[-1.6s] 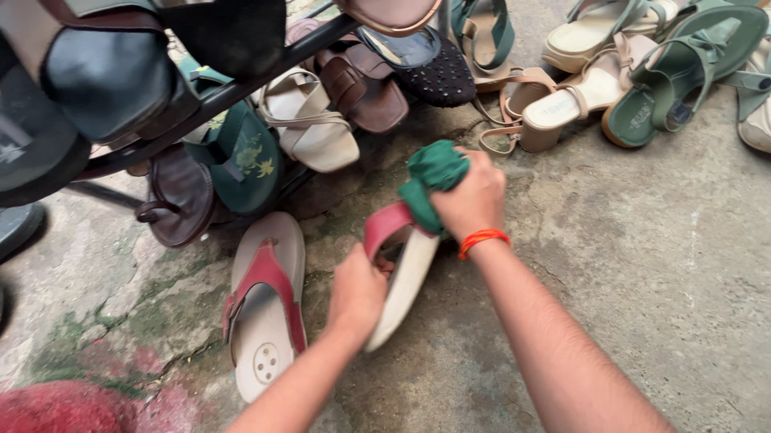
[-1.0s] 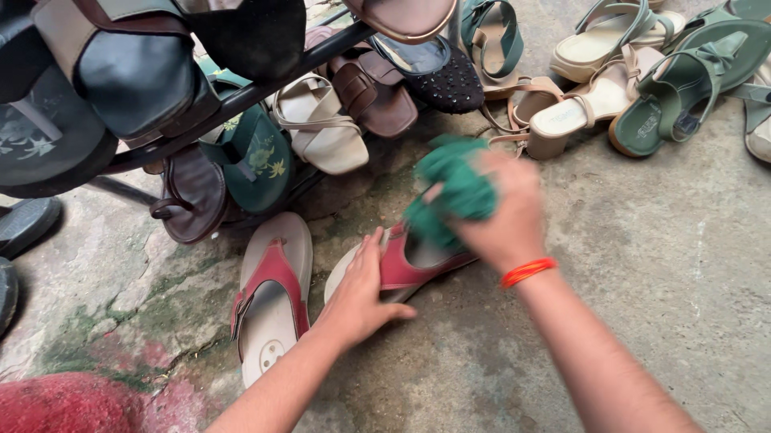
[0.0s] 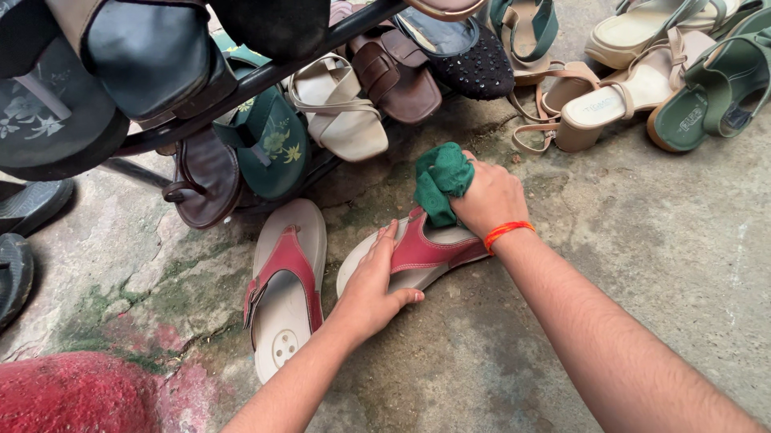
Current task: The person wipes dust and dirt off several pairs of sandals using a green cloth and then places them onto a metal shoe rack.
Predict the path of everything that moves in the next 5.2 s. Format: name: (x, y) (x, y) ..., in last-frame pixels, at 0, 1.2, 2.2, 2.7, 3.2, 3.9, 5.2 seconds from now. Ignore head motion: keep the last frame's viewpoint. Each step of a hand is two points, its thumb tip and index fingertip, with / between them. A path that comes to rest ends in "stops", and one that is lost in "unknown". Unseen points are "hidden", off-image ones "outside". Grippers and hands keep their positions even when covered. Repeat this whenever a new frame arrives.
beige sandal with red strap: (418, 249) (420, 249) (313, 190) hidden hidden hidden hidden
green cloth: (442, 180) (463, 158) (612, 170) (612, 170) (612, 170) hidden hidden
left hand: (423, 299)/(391, 221) (411, 304)/(394, 235) (261, 170)/(272, 156) outside outside unknown
right hand: (440, 176)/(456, 165) (475, 149)/(485, 134) (545, 216)/(428, 70) outside unknown

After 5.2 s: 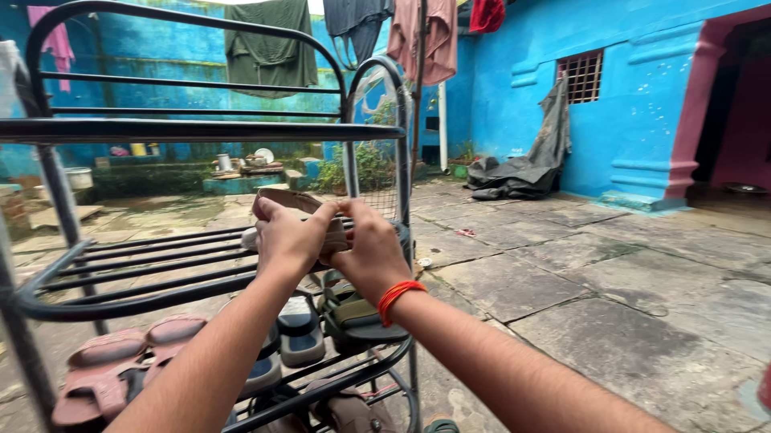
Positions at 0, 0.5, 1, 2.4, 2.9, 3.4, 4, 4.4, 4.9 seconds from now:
beige sandal with red strap: (299, 216) (272, 224) (122, 220) (86, 245) (98, 243) (89, 259) (89, 259) hidden hidden
left hand: (336, 205)/(253, 196) (314, 247)/(213, 218) (178, 245)/(36, 205) (116, 270)/outside (130, 272)/(1, 252) (292, 295)/(222, 245) outside outside outside
right hand: (328, 252)/(338, 213) (315, 269)/(319, 222) (305, 266)/(321, 249) (305, 273)/(314, 257) (305, 281)/(314, 261) (323, 327)/(319, 262) outside outside outside

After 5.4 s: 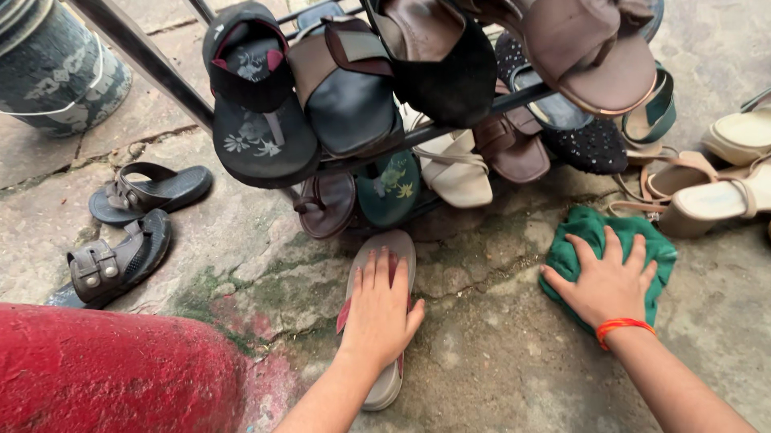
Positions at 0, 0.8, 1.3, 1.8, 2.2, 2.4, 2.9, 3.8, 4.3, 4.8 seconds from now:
beige sandal with red strap: (376, 319) (376, 319) (376, 319) (376, 319) (376, 319) (376, 319) (376, 319) (378, 320) (372, 331) (414, 349)
green cloth: (608, 265) (513, 295) (533, 321) (493, 286) (458, 300) (459, 301) (499, 309) (480, 327) (490, 326) (503, 316)
left hand: (421, 304)/(399, 257) (470, 339)/(404, 231) (528, 374)/(519, 332) (486, 311)/(495, 298) (440, 289)/(439, 270) (442, 307)/(434, 280) (379, 313)/(350, 308) (409, 338)/(386, 294) (378, 306)/(391, 303) (386, 292)/(405, 319)
right hand: (546, 272)/(570, 237) (530, 259)/(537, 243) (557, 242)/(543, 263) (530, 245)/(525, 237) (472, 340)/(464, 247) (429, 356)/(458, 251) (489, 317)/(500, 264) (470, 334)/(483, 282) (472, 328)/(489, 270) (485, 315)/(505, 259)

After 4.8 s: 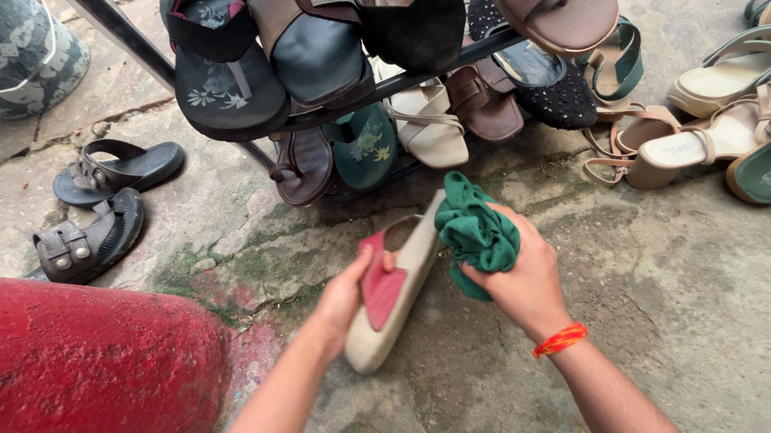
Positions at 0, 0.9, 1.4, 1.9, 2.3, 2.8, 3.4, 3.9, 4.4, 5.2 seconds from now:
beige sandal with red strap: (393, 285) (393, 261) (383, 283) (390, 288) (400, 277) (404, 240) (389, 258) (398, 253) (469, 204) (393, 218)
green cloth: (476, 233) (335, 353) (406, 234) (399, 260) (449, 224) (449, 227) (455, 252) (491, 221) (534, 166) (468, 245)
left hand: (367, 251)/(388, 277) (351, 250)/(361, 267) (358, 252)/(373, 269) (398, 296)/(401, 270) (416, 300)/(418, 263) (414, 277)/(410, 235) (417, 267)/(425, 244) (426, 272)/(424, 235) (460, 230)/(443, 186) (325, 176)/(343, 190)
right hand: (464, 263)/(482, 206) (358, 383)/(321, 369) (433, 264)/(394, 235) (424, 301)/(392, 259) (458, 252)/(433, 206) (474, 260)/(449, 201) (469, 278)/(447, 230) (487, 252)/(489, 194) (510, 203)/(535, 138) (471, 278)/(469, 231)

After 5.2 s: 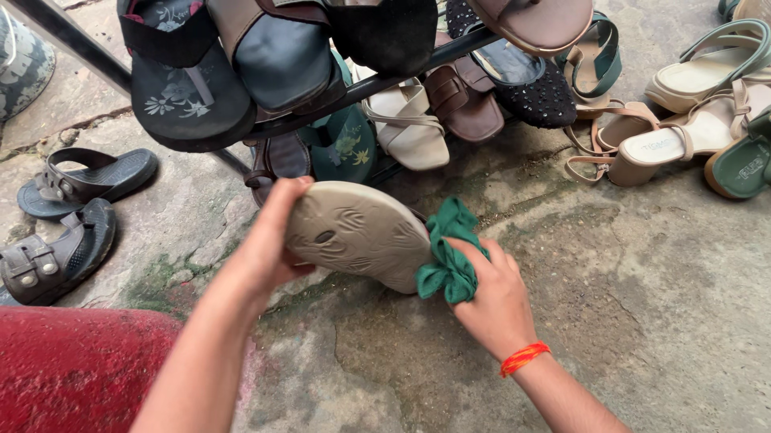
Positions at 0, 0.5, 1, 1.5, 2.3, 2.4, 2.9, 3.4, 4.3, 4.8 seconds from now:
beige sandal with red strap: (359, 235) (347, 239) (350, 260) (370, 248) (401, 289) (399, 288) (416, 293) (404, 290) stops
green cloth: (449, 253) (407, 229) (437, 255) (489, 219) (468, 263) (463, 265) (491, 242) (436, 295) (416, 286) (446, 313)
left hand: (301, 187)/(322, 200) (341, 185)/(310, 198) (350, 259)/(333, 222) (339, 278)/(358, 242) (395, 267)/(386, 299) (402, 273)/(394, 292) (411, 298)/(402, 275) (388, 270)/(393, 271) (393, 268)/(395, 257) (411, 294)/(384, 246)
right hand: (453, 286)/(450, 239) (406, 278)/(401, 215) (444, 296)/(438, 235) (491, 252)/(482, 197) (480, 288)/(472, 246) (481, 290)/(470, 251) (504, 269)/(499, 206) (453, 343)/(438, 315) (415, 305)/(412, 297) (478, 343)/(441, 317)

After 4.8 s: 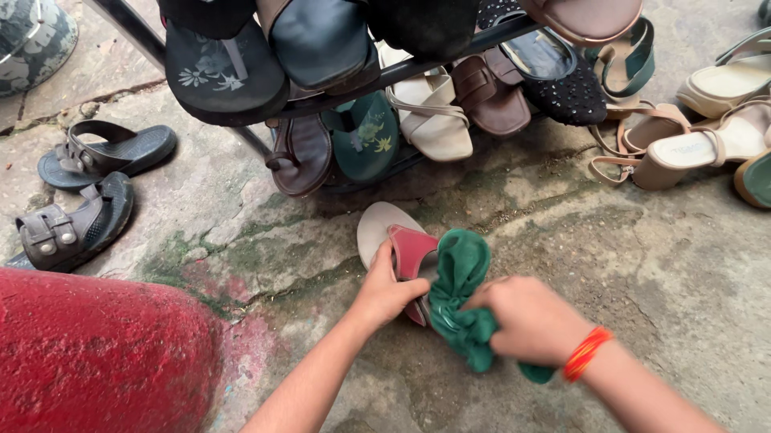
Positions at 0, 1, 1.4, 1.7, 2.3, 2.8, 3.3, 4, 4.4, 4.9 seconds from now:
green cloth: (464, 301) (449, 238) (443, 217) (473, 256) (405, 228) (405, 222) (442, 212) (433, 228) (430, 219) (475, 251)
left hand: (427, 281)/(401, 232) (460, 303)/(397, 238) (443, 315)/(400, 239) (426, 328)/(415, 243) (419, 315)/(382, 247) (413, 322)/(386, 254) (414, 319)/(383, 252) (425, 303)/(382, 245) (422, 299)/(382, 245) (419, 296)/(382, 244)
right hand: (495, 333)/(458, 305) (463, 279)/(440, 223) (458, 255)/(432, 216) (481, 274)/(462, 237) (424, 264)/(412, 246) (418, 252)/(402, 242) (475, 234)/(453, 219) (444, 265)/(424, 229) (449, 224)/(439, 194) (489, 275)/(478, 235)

